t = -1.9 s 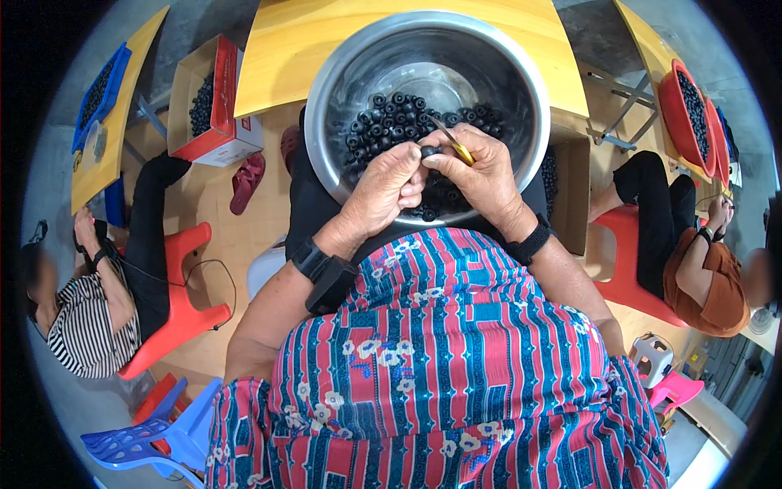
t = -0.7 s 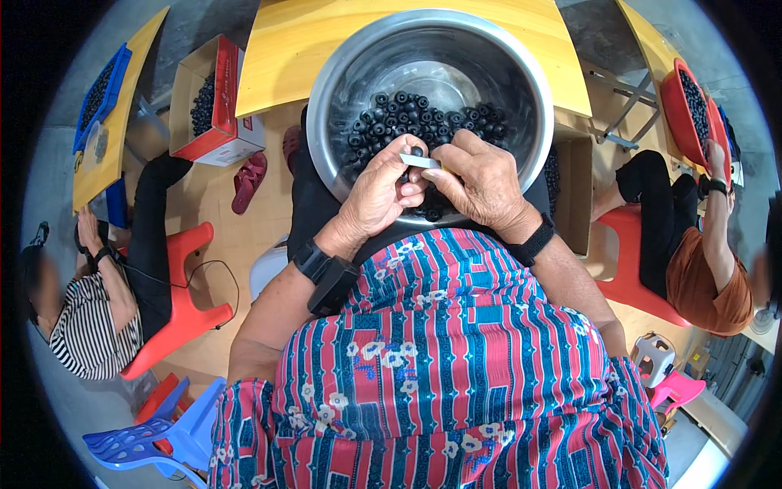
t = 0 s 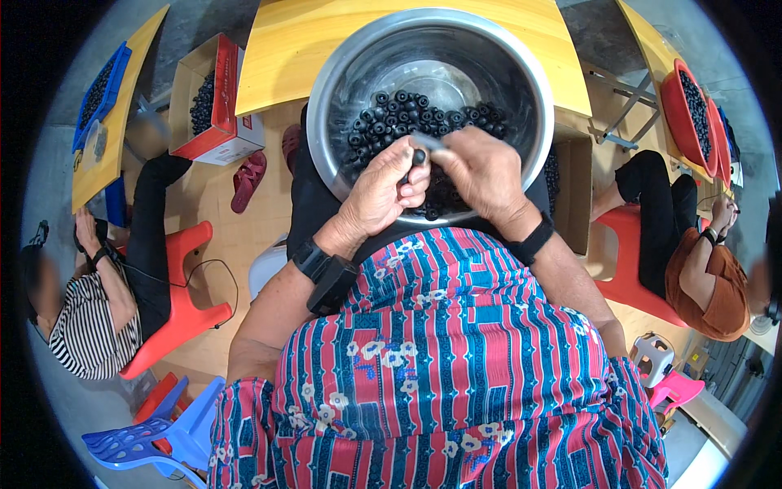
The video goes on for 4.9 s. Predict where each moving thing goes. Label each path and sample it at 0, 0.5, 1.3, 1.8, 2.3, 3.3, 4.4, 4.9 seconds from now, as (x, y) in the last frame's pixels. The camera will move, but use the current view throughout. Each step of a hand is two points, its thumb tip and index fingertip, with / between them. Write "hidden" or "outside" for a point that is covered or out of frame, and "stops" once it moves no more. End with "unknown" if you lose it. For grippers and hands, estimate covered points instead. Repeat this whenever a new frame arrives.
small yellow-handled knife: (441, 148) (438, 160) (447, 142) (452, 142) (456, 140) (484, 121) (428, 160) (458, 138)
dark round berry: (418, 155) (415, 151) (416, 153) (424, 153) (424, 156) (452, 124) hidden hidden
handful of dark berries: (404, 178) (402, 176) (403, 176) (406, 178) (409, 180) (393, 158) (380, 155) (388, 155)
left hand: (407, 148)/(419, 159) (405, 145)/(417, 156) (405, 143)/(420, 157) (412, 148)/(434, 148) (414, 150)/(436, 154) (388, 136)/(408, 144) (372, 127)/(383, 138) (381, 130)/(393, 139)
right hand: (440, 154)/(448, 149) (432, 166)/(440, 161) (440, 149)/(449, 147) (424, 160)/(424, 150) (429, 156)/(428, 155) (458, 132)/(457, 124) (428, 186)/(426, 166) (442, 162)/(440, 148)

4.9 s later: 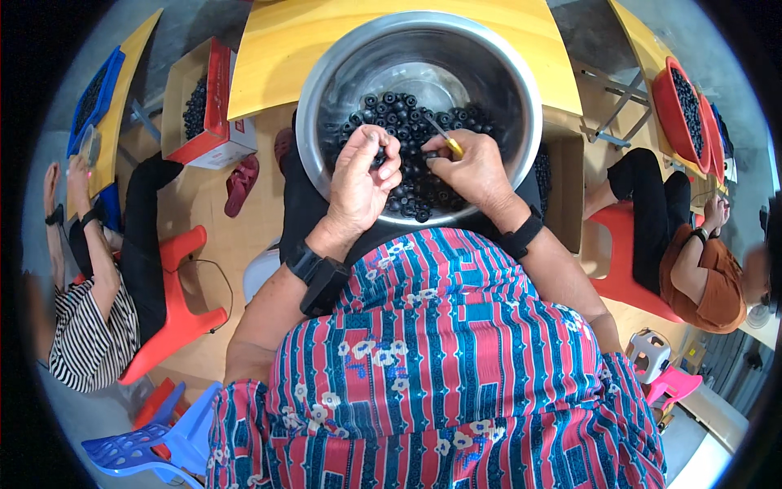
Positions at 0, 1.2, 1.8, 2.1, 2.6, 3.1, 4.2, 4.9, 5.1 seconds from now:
small yellow-handled knife: (447, 139) (446, 146) (426, 160) (428, 159) (428, 153) (437, 130) (437, 148) (437, 154) (440, 149)
dark round berry: (430, 155) (416, 155) (408, 150) (408, 149) (404, 147) (405, 150) (409, 146) stops
handful of dark berries: (378, 158) hidden (394, 175) (395, 174) (391, 172) (392, 175) hidden hidden hidden
left hand: (370, 133)/(382, 141) (405, 152)/(427, 152) (396, 151)/(409, 148) (396, 151)/(410, 150) stops
right hand: (432, 163)/(430, 149) (419, 167)/(416, 145) (419, 169)/(431, 160) (419, 167)/(433, 160) (419, 157)/(432, 158) (433, 138)/(435, 138) (418, 155)/(416, 136) stops

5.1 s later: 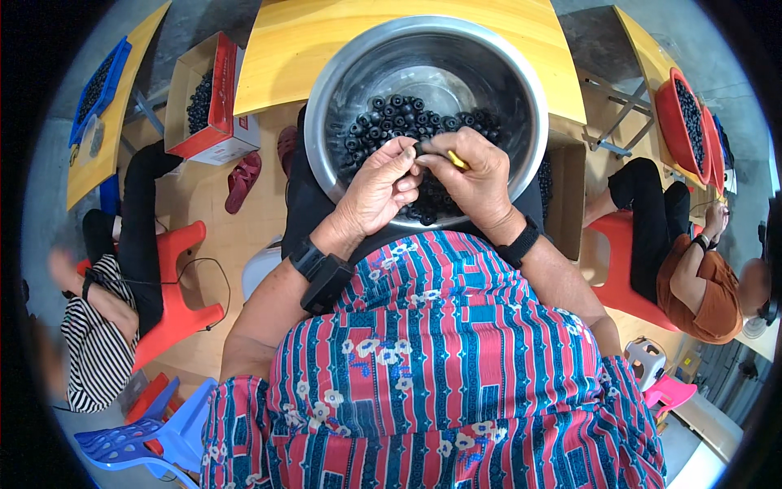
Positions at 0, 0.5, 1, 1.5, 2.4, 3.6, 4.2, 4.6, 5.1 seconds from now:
small yellow-handled knife: (448, 154) (444, 151) (452, 150) (439, 160) (453, 135) (420, 168) (434, 153) (424, 155) (475, 130)
handful of dark berries: hidden hidden hidden hidden (395, 177) (383, 162) (384, 162) (383, 162) hidden
left hand: (407, 149)/(415, 150) (408, 146)/(417, 156) (410, 150)/(420, 152) (401, 148)/(415, 148) (398, 143)/(409, 157) (373, 131)/(388, 146) (371, 130)/(390, 148) (374, 131)/(390, 148) (407, 146)/(417, 148)
right hand: (425, 163)/(425, 142) (430, 162)/(423, 145) (427, 167)/(422, 146) (430, 165)/(440, 159) (443, 142)/(456, 145) (419, 184)/(419, 163) (432, 166)/(436, 153) (422, 173)/(429, 154) (440, 148)/(446, 134)

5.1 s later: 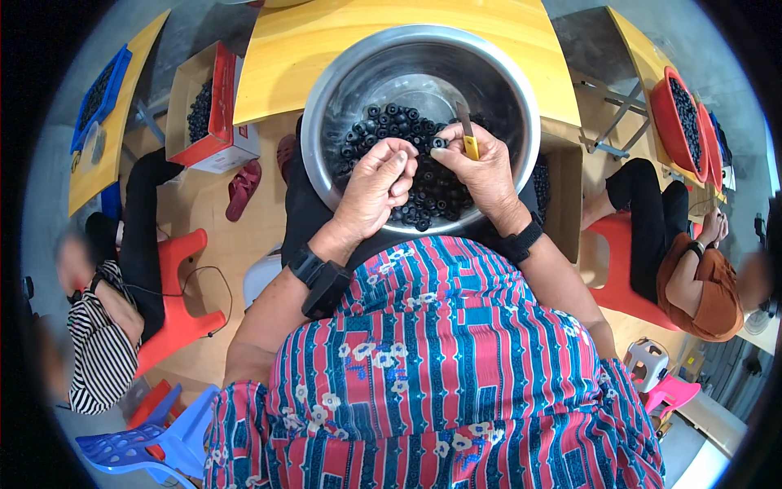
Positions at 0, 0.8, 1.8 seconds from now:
small yellow-handled knife: (468, 136) (442, 158) (444, 150)
dark round berry: (439, 144) (418, 162) (417, 163)
right hand: (434, 154)/(440, 140) (422, 174)/(416, 153) (421, 167)/(413, 158)

